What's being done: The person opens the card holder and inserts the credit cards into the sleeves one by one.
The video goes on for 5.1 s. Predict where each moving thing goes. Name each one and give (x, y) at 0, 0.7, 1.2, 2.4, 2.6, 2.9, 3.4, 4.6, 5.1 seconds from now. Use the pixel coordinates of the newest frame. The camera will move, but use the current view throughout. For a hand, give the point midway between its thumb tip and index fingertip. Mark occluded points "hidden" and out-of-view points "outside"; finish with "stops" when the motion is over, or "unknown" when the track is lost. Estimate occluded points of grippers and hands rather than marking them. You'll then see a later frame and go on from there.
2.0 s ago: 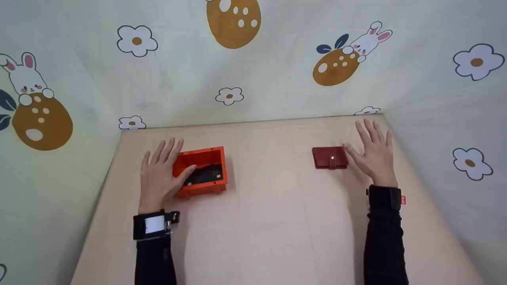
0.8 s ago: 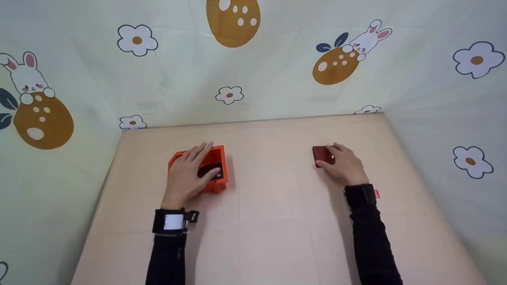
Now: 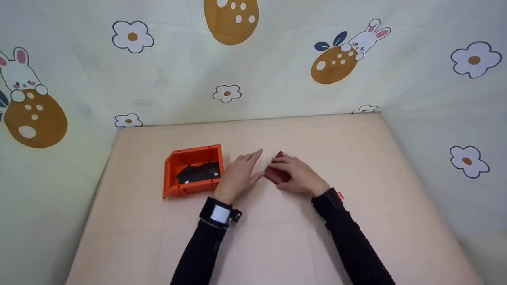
red leather card holder: (279, 170) (273, 181) (273, 182) (273, 182) (272, 181) (274, 181) (277, 181) (270, 182) (270, 182)
left hand: (260, 164) (270, 178) (270, 180) (269, 180) (269, 180) (274, 183) (280, 187) (249, 187) (248, 188)
right hand: (272, 177) (265, 187) (267, 182) (285, 176) (297, 179) (297, 179) (297, 180) (306, 178) (289, 171)

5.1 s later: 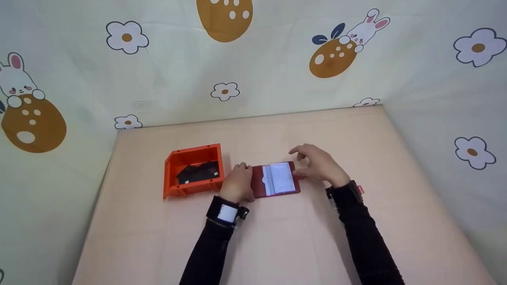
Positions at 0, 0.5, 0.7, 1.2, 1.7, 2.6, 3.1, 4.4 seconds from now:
black credit card: (205, 171) (205, 171) (205, 171) (205, 171) (205, 171) (210, 170) (209, 170) (218, 153)
left hand: (250, 186) (249, 187) (249, 187) (249, 186) (249, 185) (201, 174) (205, 178) (210, 148)
right hand: (290, 168) (279, 181) stops

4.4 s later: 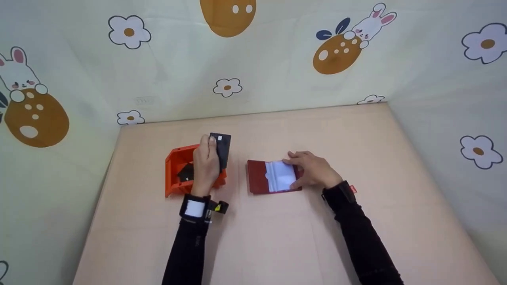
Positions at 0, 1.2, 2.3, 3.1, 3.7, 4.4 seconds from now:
black credit card: (220, 149) (266, 172) (271, 176) (281, 176) stops
left hand: (212, 144) (258, 168) (265, 172) (275, 180) (275, 185) (260, 180)

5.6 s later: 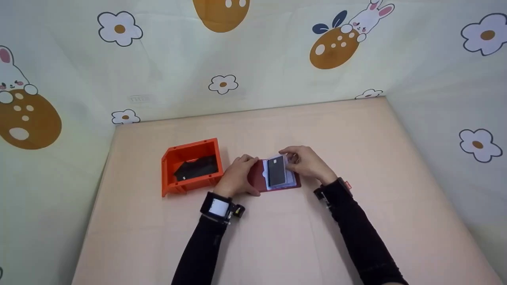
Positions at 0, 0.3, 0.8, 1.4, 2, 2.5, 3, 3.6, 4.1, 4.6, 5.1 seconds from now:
black credit card: (276, 171) (269, 172) (260, 174) stops
right hand: (280, 163) (270, 165) (275, 173) (285, 172) (280, 162) (268, 156) (281, 174) stops

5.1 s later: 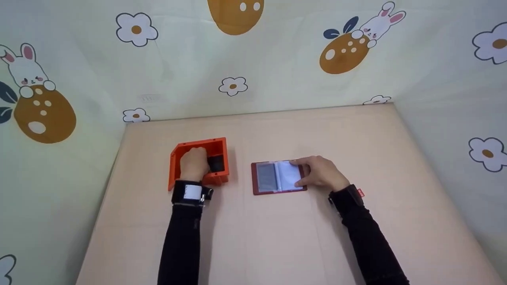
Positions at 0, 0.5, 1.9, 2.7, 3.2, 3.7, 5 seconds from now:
black credit card: (213, 163) (213, 163) (195, 145) (244, 154) (267, 161) (268, 162) (329, 146)
left hand: (201, 163) (201, 163) (187, 138) (237, 146) (259, 153) (260, 156) (268, 172)
right hand: (290, 176) (291, 176) (290, 176) (290, 176) (290, 176) (285, 161) (324, 137)

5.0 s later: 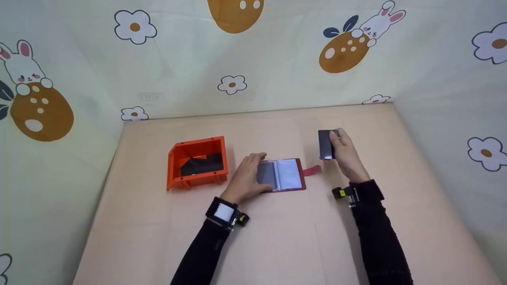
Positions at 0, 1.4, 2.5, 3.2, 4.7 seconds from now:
black credit card: (328, 145) (341, 140) (338, 140) (305, 153) (284, 174)
right hand: (323, 137) (339, 124) (336, 131) (304, 144) (278, 172)

